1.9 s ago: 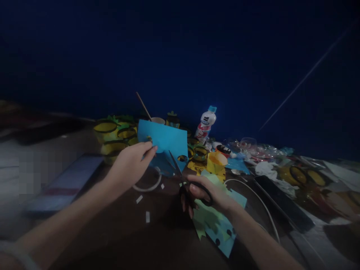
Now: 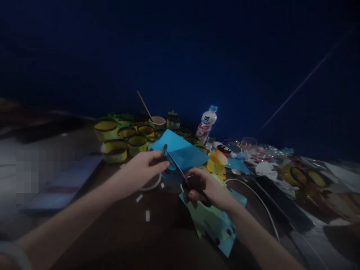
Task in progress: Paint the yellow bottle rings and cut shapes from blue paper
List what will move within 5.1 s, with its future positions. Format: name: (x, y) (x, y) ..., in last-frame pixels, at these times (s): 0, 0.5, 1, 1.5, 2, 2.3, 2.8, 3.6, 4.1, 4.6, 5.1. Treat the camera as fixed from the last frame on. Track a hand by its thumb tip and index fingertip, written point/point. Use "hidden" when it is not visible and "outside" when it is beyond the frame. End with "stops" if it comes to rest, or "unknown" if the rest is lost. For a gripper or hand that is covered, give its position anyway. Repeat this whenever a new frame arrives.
blue paper sheet with cut-out holes: (179, 153) (177, 151) (177, 153) (178, 155) (178, 154) (180, 159) (180, 157) (178, 165) (177, 166) (175, 170) (173, 170)
right hand: (188, 196)/(186, 183) (188, 196)/(184, 184) (185, 198)/(182, 182) (185, 197)/(182, 186) (188, 190)/(183, 183) (187, 190)/(178, 186) (185, 193)/(183, 193) (186, 195)/(180, 190) stops

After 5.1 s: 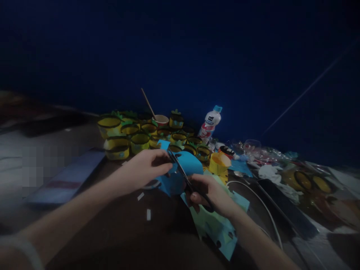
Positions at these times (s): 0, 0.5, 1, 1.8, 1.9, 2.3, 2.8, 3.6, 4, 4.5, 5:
black-handled scissors: (187, 178) (187, 178) (187, 178) (188, 178) (189, 175) (191, 174) (188, 177) (192, 173) (191, 174) (191, 175) (187, 179)
blue paper sheet with cut-out holes: (178, 170) (175, 171) (174, 171) (170, 192) stops
small blue paper cutout: hidden hidden hidden hidden (170, 159) (182, 180) (182, 180) (184, 182) (183, 184) (177, 167) (179, 168)
left hand: (175, 164)/(175, 168) (175, 162)/(172, 165) (172, 160)/(170, 166) (171, 158)/(169, 166) (173, 162)/(171, 171) (181, 180)/(181, 187) (180, 184)/(183, 187) (184, 184)/(178, 188) (184, 185)/(177, 186) (180, 170)/(174, 175) (181, 169)/(176, 173)
right hand: (189, 197)/(182, 190) (189, 196)/(186, 191) (188, 196)/(186, 193) (185, 192)/(185, 187) (184, 188)/(185, 182) (181, 188)/(187, 183) (179, 191)/(186, 187) (183, 183)/(188, 180) (180, 187)/(186, 183) (184, 186)/(185, 184) (181, 192)/(180, 189)

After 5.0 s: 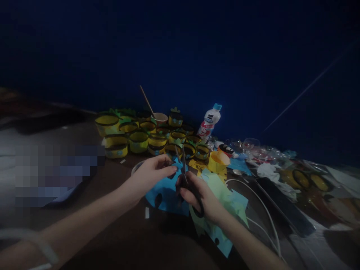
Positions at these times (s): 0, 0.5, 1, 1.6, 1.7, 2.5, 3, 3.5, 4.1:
black-handled scissors: (185, 178) (185, 177) (185, 176) (185, 176) (185, 176) (184, 178) (186, 175) (189, 175) (191, 173)
small blue paper cutout: (177, 167) (178, 167) (178, 167) (178, 168) (178, 168) (173, 161) (138, 164) (125, 181) hidden
left hand: (180, 167)/(174, 171) (180, 167)/(172, 172) (180, 168)/(173, 173) (181, 170)/(175, 175) (181, 169)/(175, 174) (175, 163)/(169, 170) (140, 168)/(135, 171) (126, 175)/(124, 175) (142, 164)/(142, 167)
right hand: (179, 191)/(178, 187) (180, 189)/(178, 186) (180, 189)/(180, 186) (180, 190)/(179, 187) (179, 190)/(179, 188) (178, 190)/(181, 191) (179, 182)/(180, 185) (182, 180)/(183, 183) (184, 177)/(184, 180)

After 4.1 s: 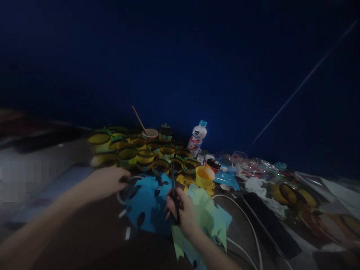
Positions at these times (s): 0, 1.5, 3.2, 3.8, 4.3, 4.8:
black-handled scissors: (174, 192) (164, 207) (174, 198) (177, 195) stops
blue paper sheet with cut-out holes: (149, 204) (153, 162) (167, 173) (176, 171) stops
left hand: (127, 183)/(128, 185) (148, 167)/(143, 166) (165, 184)/(157, 182) (171, 178)/(165, 173) (168, 177)/(163, 173) (169, 178)/(163, 170)
right hand: (166, 197)/(167, 199) (160, 218)/(163, 219) (167, 206)/(163, 200) (171, 201)/(168, 198) (169, 205)/(170, 205) (168, 201)/(170, 205)

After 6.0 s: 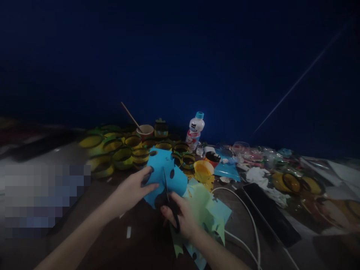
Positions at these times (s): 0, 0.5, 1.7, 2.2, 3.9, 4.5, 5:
black-handled scissors: (168, 196) (167, 200) (165, 199) (166, 201) hidden (193, 168) (182, 159)
blue paper sheet with cut-out holes: (165, 177) (163, 178) (167, 182) (173, 183) (178, 186) (156, 157) (157, 168)
left hand: (159, 182)/(157, 172) (156, 181)/(156, 175) (158, 170)/(160, 172) (171, 174)/(168, 177) (165, 175)/(175, 171) (153, 146)/(150, 137) (156, 152)/(155, 139)
right hand: (161, 208)/(163, 208) (159, 210)/(161, 210) (159, 212)/(160, 216) (159, 212)/(160, 210) unknown

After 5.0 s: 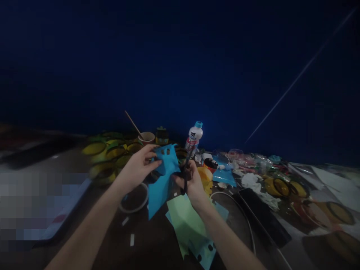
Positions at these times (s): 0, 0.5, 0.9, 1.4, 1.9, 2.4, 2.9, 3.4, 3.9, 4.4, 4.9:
black-handled scissors: (187, 166) (192, 166) (189, 168) (191, 166) (186, 171) (187, 183) (185, 180) (184, 178) stops
blue paper sheet with cut-out holes: (164, 175) (175, 162) (182, 159) (180, 157) (175, 159) (161, 151) (172, 152) (175, 154) (178, 155) (177, 155) (176, 159)
left hand: (163, 160)/(161, 147) (168, 158)/(165, 150) (172, 163)/(170, 153) (176, 164)/(176, 164) (171, 163)/(169, 163) (159, 152)/(159, 152) (166, 156)/(169, 152) (171, 159)/(173, 159) (174, 163)/(175, 164) (174, 163)/(175, 165) (172, 162)/(170, 170)
right hand: (173, 177)/(182, 166) (185, 171)/(191, 165) (191, 172)/(190, 165) (191, 171)/(192, 164) (184, 174)/(185, 168) (184, 195)/(185, 193) (181, 192)/(181, 192) (179, 193)/(179, 190) (179, 193)/(179, 189) (177, 193)/(178, 188) (178, 193)/(180, 190)

